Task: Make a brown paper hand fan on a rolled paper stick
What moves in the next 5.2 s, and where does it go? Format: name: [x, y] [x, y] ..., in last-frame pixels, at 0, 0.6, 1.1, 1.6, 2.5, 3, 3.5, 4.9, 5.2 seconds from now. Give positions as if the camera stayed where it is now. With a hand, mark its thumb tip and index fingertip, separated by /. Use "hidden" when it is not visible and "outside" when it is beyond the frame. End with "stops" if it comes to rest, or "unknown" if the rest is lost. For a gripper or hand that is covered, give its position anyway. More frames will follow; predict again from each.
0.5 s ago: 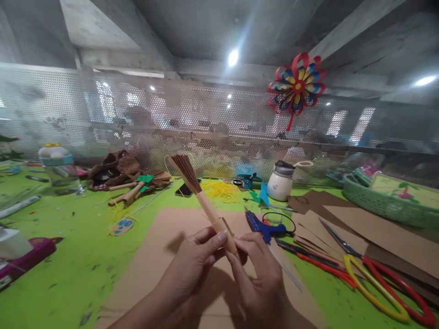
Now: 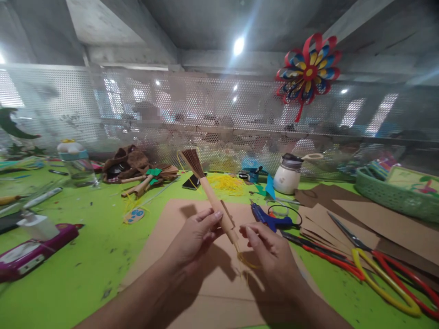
brown paper fan with rolled handle and yellow string: [213, 198] [218, 200] [219, 201] [217, 200] [214, 197] [221, 199] [226, 203] stops
left hand: [224, 213]/[229, 214] [227, 214]/[231, 217] [228, 216]/[232, 221] [223, 213]/[229, 218] [218, 209]/[226, 212] [221, 214]/[232, 211] [231, 227]/[238, 216] [237, 229]/[236, 220] [237, 229]/[236, 220]
right hand: [248, 233]/[240, 235] [231, 258]/[235, 269] [227, 269]/[240, 282] [225, 269]/[235, 288] [240, 268]/[244, 285] [238, 264]/[233, 263] [236, 259]/[237, 276] [237, 256]/[230, 275] [239, 257]/[227, 274]

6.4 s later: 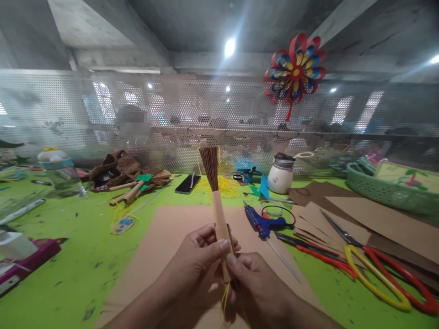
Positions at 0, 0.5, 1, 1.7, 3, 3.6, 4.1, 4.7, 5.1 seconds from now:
brown paper fan with rolled handle and yellow string: [219, 211] [217, 213] [216, 214] [221, 211] [213, 207] [212, 205] [213, 202] [213, 208] [226, 210]
blue hot glue gun: [258, 221] [258, 221] [258, 221] [258, 221] [258, 223] [259, 218] [276, 209] [281, 207] [280, 220]
left hand: [232, 244]/[232, 241] [232, 243]/[231, 239] [230, 244]/[230, 235] [226, 242]/[232, 236] [219, 229]/[221, 226] [220, 231]/[227, 222] [221, 229]/[225, 228] [219, 226]/[221, 225] [234, 237]/[238, 233]
right hand: [228, 254]/[223, 287] [228, 254]/[224, 287] [229, 255]/[224, 285] [232, 254]/[218, 277] [271, 230]/[259, 225] [269, 227]/[260, 216] [280, 220]/[276, 220] [284, 217]/[277, 223] [259, 228]/[261, 225]

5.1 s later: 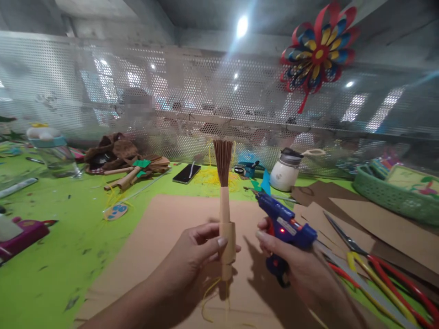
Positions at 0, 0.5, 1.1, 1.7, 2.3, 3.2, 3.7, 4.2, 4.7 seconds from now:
brown paper fan with rolled handle and yellow string: [225, 207] [237, 211] [241, 213] [237, 213] [216, 204] [222, 212] stops
blue hot glue gun: [285, 224] [270, 235] [271, 236] [267, 234] [273, 237] [273, 236] [271, 238] [275, 234] [273, 234]
left hand: [231, 238]/[236, 232] [243, 252]/[249, 240] [246, 254]/[249, 241] [243, 250]/[248, 239] [221, 228]/[224, 228] [225, 237]/[230, 230] stops
right hand: [260, 231]/[262, 227] [251, 238]/[250, 247] [249, 236]/[248, 251] [249, 234]/[244, 241] [262, 245]/[268, 260] [261, 243]/[276, 266] [262, 248]/[274, 267] [262, 241]/[272, 261] [262, 243]/[263, 251]

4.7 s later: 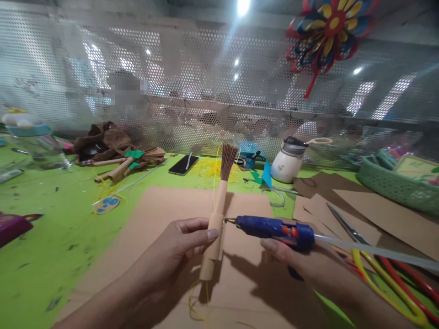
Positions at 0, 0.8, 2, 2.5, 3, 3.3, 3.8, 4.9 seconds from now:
blue hot glue gun: [276, 231] [279, 233] [279, 237] [282, 248] [277, 256] [279, 259] [280, 254] [281, 255]
left hand: [222, 234]/[228, 225] [219, 235]/[227, 226] [219, 237]/[226, 231] [217, 234]/[220, 237] [219, 232]/[222, 226] [217, 230]/[215, 230] stops
right hand: [262, 241]/[263, 248] [265, 244]/[273, 252] [266, 249]/[267, 249] [269, 273]/[277, 275] [265, 274]/[275, 277] [270, 277]/[281, 279] [266, 273]/[283, 278] [267, 272]/[280, 282]

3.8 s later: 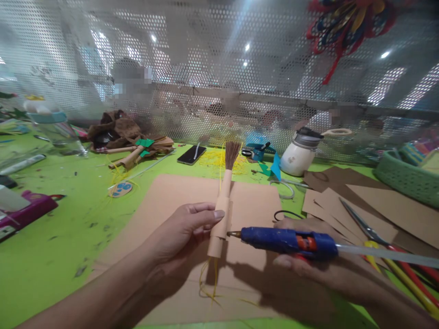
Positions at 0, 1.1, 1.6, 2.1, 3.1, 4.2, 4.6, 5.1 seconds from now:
brown paper fan with rolled handle and yellow string: [224, 197] [223, 200] [223, 198] [224, 200] [226, 202] [221, 198] [219, 193] [209, 185]
blue hot glue gun: [289, 241] [291, 241] [290, 245] [286, 241] [289, 221] [282, 245] [287, 196] [250, 182]
left hand: [227, 216]/[226, 217] [227, 218]/[227, 216] [228, 216]/[231, 215] [227, 217]/[230, 216] [230, 220]/[232, 217] [226, 215]/[226, 215] [227, 215]/[224, 213] [221, 210]/[221, 206]
right hand: [274, 257]/[291, 263] [276, 257]/[288, 267] [280, 260]/[292, 267] [278, 259]/[279, 259] [276, 236]/[288, 240] [274, 258]/[283, 264] [276, 201]/[280, 208] [246, 185]/[250, 182]

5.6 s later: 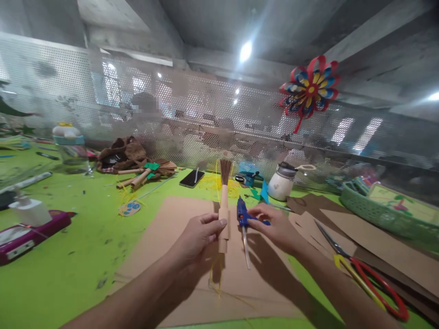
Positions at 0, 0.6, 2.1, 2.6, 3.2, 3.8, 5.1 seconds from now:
brown paper fan with rolled handle and yellow string: [224, 205] [224, 196] [209, 198] [216, 196] [216, 199] [216, 199] [223, 203]
left hand: [233, 221]/[233, 221] [232, 226]/[233, 219] [241, 233]/[239, 226] [242, 238]/[239, 229] [242, 241]/[240, 226] [241, 237]/[235, 229] [234, 222]/[231, 222]
right hand: [250, 219]/[246, 216] [229, 235]/[229, 246] [238, 244]/[240, 240] [244, 249]/[241, 248] [243, 252]/[238, 238] [241, 252]/[236, 246] [225, 252]/[229, 265]

